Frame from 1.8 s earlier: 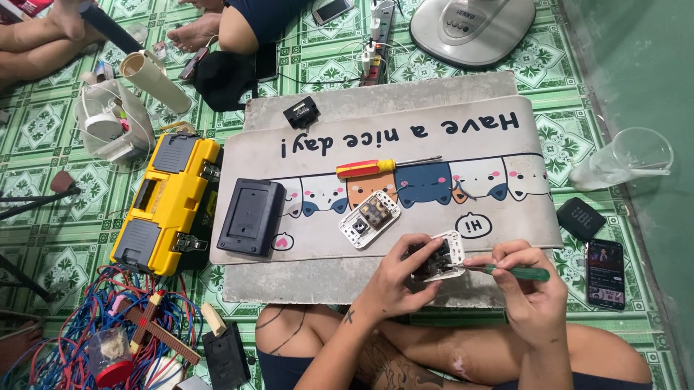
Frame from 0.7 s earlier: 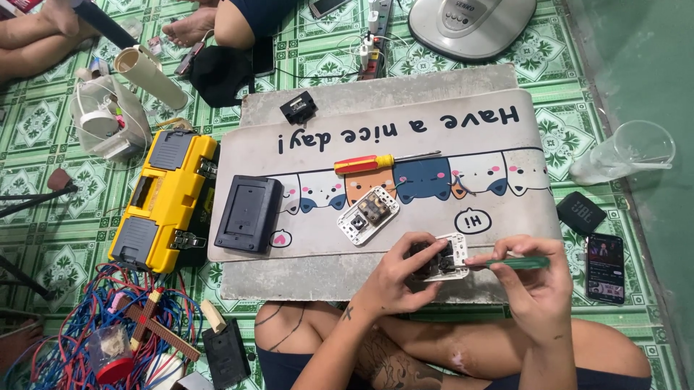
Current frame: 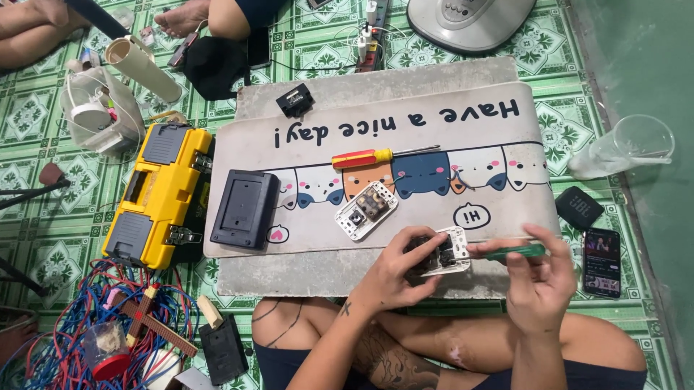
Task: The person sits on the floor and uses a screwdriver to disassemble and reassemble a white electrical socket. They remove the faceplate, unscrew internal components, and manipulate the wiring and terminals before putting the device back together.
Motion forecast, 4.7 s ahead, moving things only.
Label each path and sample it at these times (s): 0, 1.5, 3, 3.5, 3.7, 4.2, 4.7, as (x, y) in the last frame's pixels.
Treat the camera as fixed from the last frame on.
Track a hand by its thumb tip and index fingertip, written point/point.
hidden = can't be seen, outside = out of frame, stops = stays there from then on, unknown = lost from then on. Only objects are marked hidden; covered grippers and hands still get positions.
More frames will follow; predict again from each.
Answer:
right hand: (514, 254)/(524, 229) (517, 257)/(523, 230) (509, 253)/(524, 232) (509, 251)/(523, 234) (509, 254)/(516, 233) (502, 250)/(520, 240) (499, 254)/(521, 252)

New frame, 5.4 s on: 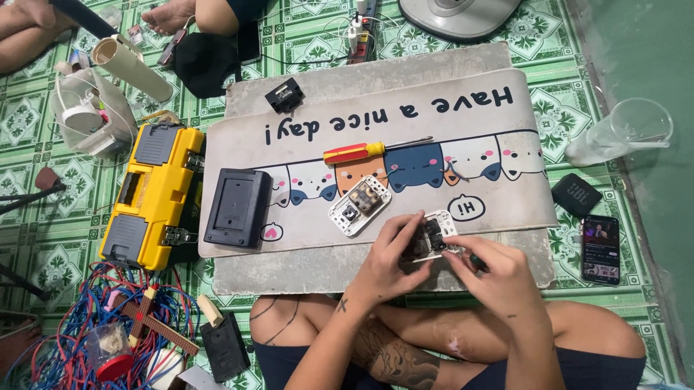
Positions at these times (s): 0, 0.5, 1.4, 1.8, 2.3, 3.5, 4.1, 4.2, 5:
white socket with black internal modules: (428, 236) (428, 245) (422, 287) (426, 285) (427, 289) (422, 284) (411, 267) (410, 269) (413, 285)
green-handled screwdriver: (475, 261) (495, 267) (482, 299) (479, 299) (475, 300) hidden (501, 254) (509, 269) (484, 306)
left hand: (432, 260)/(422, 212) (428, 268)/(430, 229) (404, 289)/(439, 277) (410, 286)/(442, 276) (414, 289)/(444, 281) (414, 286)/(440, 277) (388, 265)/(422, 252) (387, 271)/(424, 257) (394, 295)/(428, 272)
right hand: (448, 256)/(446, 242) (465, 255)/(461, 249) (449, 289)/(447, 279) (453, 287)/(449, 282) (451, 294)/(447, 289) (452, 274)/(442, 271) (488, 256)/(475, 234) (491, 263)/(485, 244) (493, 326)/(507, 310)

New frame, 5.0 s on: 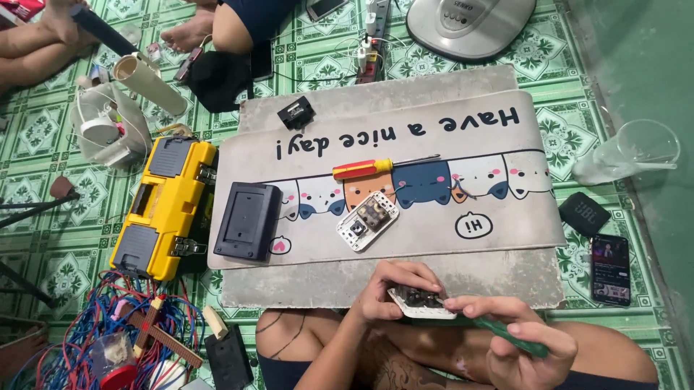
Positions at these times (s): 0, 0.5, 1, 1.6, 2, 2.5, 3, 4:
green-handled screwdriver: (494, 327) (488, 323) (485, 320) (483, 320) (483, 320) (488, 320) (485, 318) (483, 316)
right hand: (504, 348)/(518, 331) (493, 342)/(517, 324) (488, 336)/(511, 318) (485, 338)/(508, 321) (486, 339)/(508, 323) (489, 339)/(514, 322) (487, 336)/(509, 320) (485, 335)/(504, 316)

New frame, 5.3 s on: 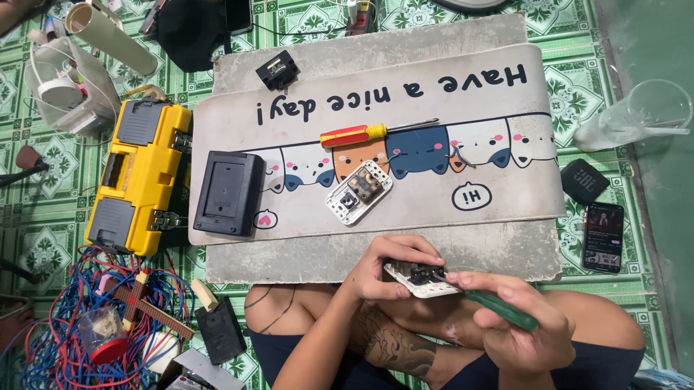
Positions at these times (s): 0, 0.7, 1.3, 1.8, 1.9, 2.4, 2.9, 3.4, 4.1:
white socket with black internal modules: (420, 278) (422, 277) (422, 273) (425, 271) (425, 270) (428, 269) (426, 266) (426, 263) (425, 254)
green-handled screwdriver: (485, 299) (486, 292) (492, 290) (496, 292) (496, 293) (492, 284) (488, 281) (486, 271) (483, 259)
left hand: (409, 292)/(440, 264) (408, 291)/(440, 261) (413, 290)/(439, 257) (420, 291)/(440, 253) (422, 290)/(440, 251) (432, 294)/(443, 249) (428, 289)/(439, 245) (431, 287)/(438, 243) (436, 280)/(436, 233)
right hand: (480, 314)/(508, 292) (492, 304)/(512, 290) (489, 298)/(518, 281) (484, 296)/(505, 285) (480, 294)/(501, 287) (470, 291)/(504, 279) (479, 289)/(500, 276) (477, 284)/(515, 262) (493, 280)/(511, 251)

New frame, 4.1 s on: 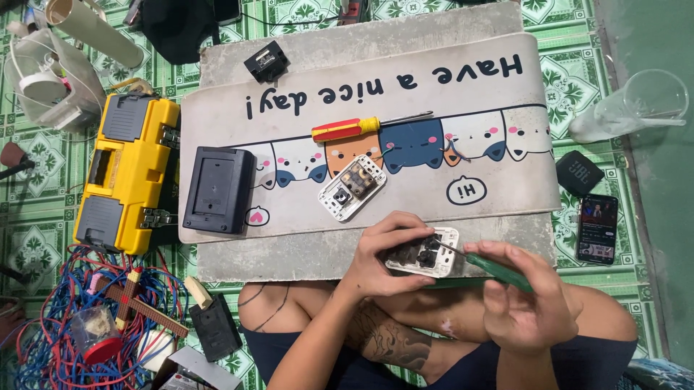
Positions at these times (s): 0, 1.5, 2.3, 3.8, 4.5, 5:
white socket with black internal modules: (422, 252) (414, 235) (384, 219) (269, 280) (361, 265) (376, 241)
green-handled screwdriver: (483, 263) (510, 214) (448, 198) (460, 205) stops
left hand: (433, 279)/(432, 231) (433, 259)/(426, 211) (358, 211)/(367, 191) (296, 318)/(261, 247) (374, 301)/(370, 245) (382, 271)/(382, 213)
right hand: (492, 280)/(510, 249) (492, 210)/(495, 191) (452, 212)/(442, 185) (395, 221)/(398, 209) (421, 213)/(423, 209) (414, 226)/(420, 223)

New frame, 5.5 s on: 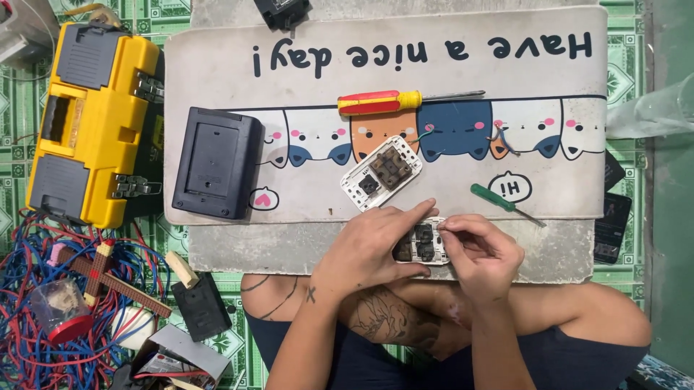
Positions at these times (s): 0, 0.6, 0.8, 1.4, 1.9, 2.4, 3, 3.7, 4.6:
white socket with black internal modules: (420, 242) (420, 248) (421, 246) (425, 246) (426, 249) (427, 252) (428, 258) (432, 259) (437, 247)
left hand: (420, 275)/(429, 200) (432, 281)/(439, 217) (431, 281)/(440, 220) (431, 276)/(440, 216) (435, 281)/(442, 220) (440, 280)/(449, 228) (447, 296)/(452, 244) (454, 292)/(458, 250) (450, 263)/(452, 231)
right hand: (441, 231)/(448, 227) (432, 239)/(440, 237) (435, 241)/(436, 240) (433, 243)/(433, 240) (434, 242)/(436, 242) (438, 247)/(439, 242) (441, 243)/(435, 242) (442, 243)/(437, 244) (447, 241)/(441, 243)

